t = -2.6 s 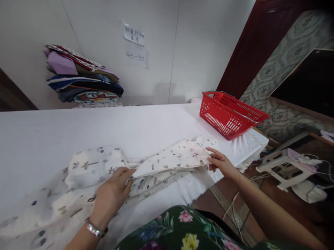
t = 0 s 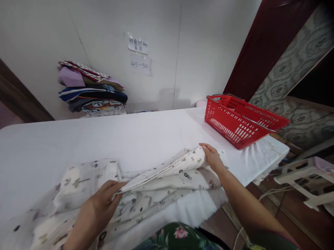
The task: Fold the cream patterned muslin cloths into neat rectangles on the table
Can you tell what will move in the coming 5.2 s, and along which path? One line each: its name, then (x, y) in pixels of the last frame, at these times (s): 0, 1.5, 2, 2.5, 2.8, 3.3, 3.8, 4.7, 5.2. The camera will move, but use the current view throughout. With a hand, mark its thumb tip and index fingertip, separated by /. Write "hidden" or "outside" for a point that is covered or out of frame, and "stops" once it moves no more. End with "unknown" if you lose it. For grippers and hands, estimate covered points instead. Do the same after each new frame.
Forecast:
cream patterned muslin cloth: (133, 192) (144, 178) (102, 154) (114, 158) (123, 152) (161, 170) (128, 198) (127, 206) (129, 207)
left hand: (120, 192)/(126, 184) (119, 148)/(118, 148) unknown
right hand: (203, 146)/(199, 146) (186, 102)/(190, 104) (188, 52)/(187, 54) (214, 52)/(208, 66) (241, 39)/(238, 37) (254, 116)/(251, 114) (175, 124)/(168, 123) (149, 139)/(132, 137) (148, 141)/(137, 131)

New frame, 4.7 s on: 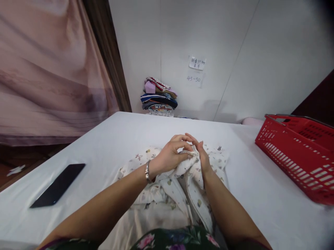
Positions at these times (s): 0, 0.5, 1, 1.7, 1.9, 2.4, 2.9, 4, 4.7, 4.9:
cream patterned muslin cloth: (177, 184) (178, 185) (179, 186) (179, 190) (178, 187) (179, 185) (179, 187) (178, 188) (177, 190) (177, 191)
left hand: (192, 156)/(194, 154) (192, 155)/(196, 148) (193, 156)/(193, 149) (194, 158)/(197, 155) (187, 153)/(187, 150) (185, 150)/(181, 145) (184, 148)/(181, 144) (188, 160)/(182, 157) (184, 164)/(183, 163) (185, 165)/(185, 164)
right hand: (202, 140)/(187, 135) (203, 141)/(192, 131) (204, 143)/(191, 131) (210, 148)/(198, 131) (195, 153)/(204, 135) (192, 164)/(193, 145) (194, 168)/(195, 147) (193, 164)/(191, 161) (191, 165)/(187, 160) (190, 169)/(186, 162)

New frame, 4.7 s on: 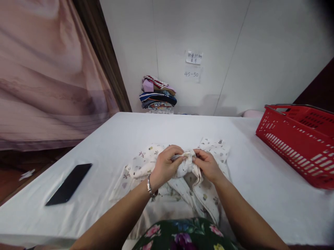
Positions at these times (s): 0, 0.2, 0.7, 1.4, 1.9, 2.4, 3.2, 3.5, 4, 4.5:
cream patterned muslin cloth: (180, 182) (180, 182) (179, 183) (178, 183) (180, 183) (182, 178) (173, 165) (171, 164) (167, 157) (169, 139)
left hand: (185, 157)/(184, 157) (186, 158)/(186, 157) (186, 159)/(186, 160) (186, 158)/(183, 159) (188, 154)/(185, 155) (194, 141)/(194, 142) (194, 112)/(191, 116) (190, 110)/(188, 115) (169, 75)/(164, 89) (132, 19)/(130, 35)
right hand: (192, 158)/(188, 153) (192, 161)/(187, 156) (193, 158)/(187, 161) (191, 159)/(185, 156) (194, 158)/(188, 156) (195, 155)/(192, 144) (176, 187)/(179, 171) (171, 183)/(175, 165) (215, 223)/(197, 173) (246, 190)/(242, 175)

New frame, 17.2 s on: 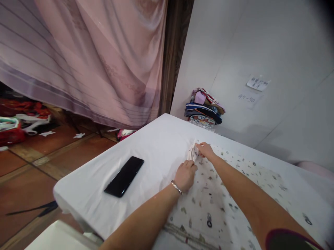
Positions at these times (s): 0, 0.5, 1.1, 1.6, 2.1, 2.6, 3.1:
cream patterned muslin cloth: (222, 201) (220, 198) (217, 195) (215, 191) (217, 191) (213, 189) (215, 192)
left hand: (192, 172)/(197, 169) (196, 175)/(200, 171) (194, 169)/(192, 159) (194, 173)/(198, 166) (193, 171)/(195, 163) (189, 166)/(184, 158) (190, 163)/(185, 160)
right hand: (195, 145)/(198, 146) (198, 145)/(198, 148) (205, 150)/(205, 144) (193, 139)/(194, 138) (201, 138)/(198, 138) (193, 134)/(192, 132) (207, 142)/(209, 146)

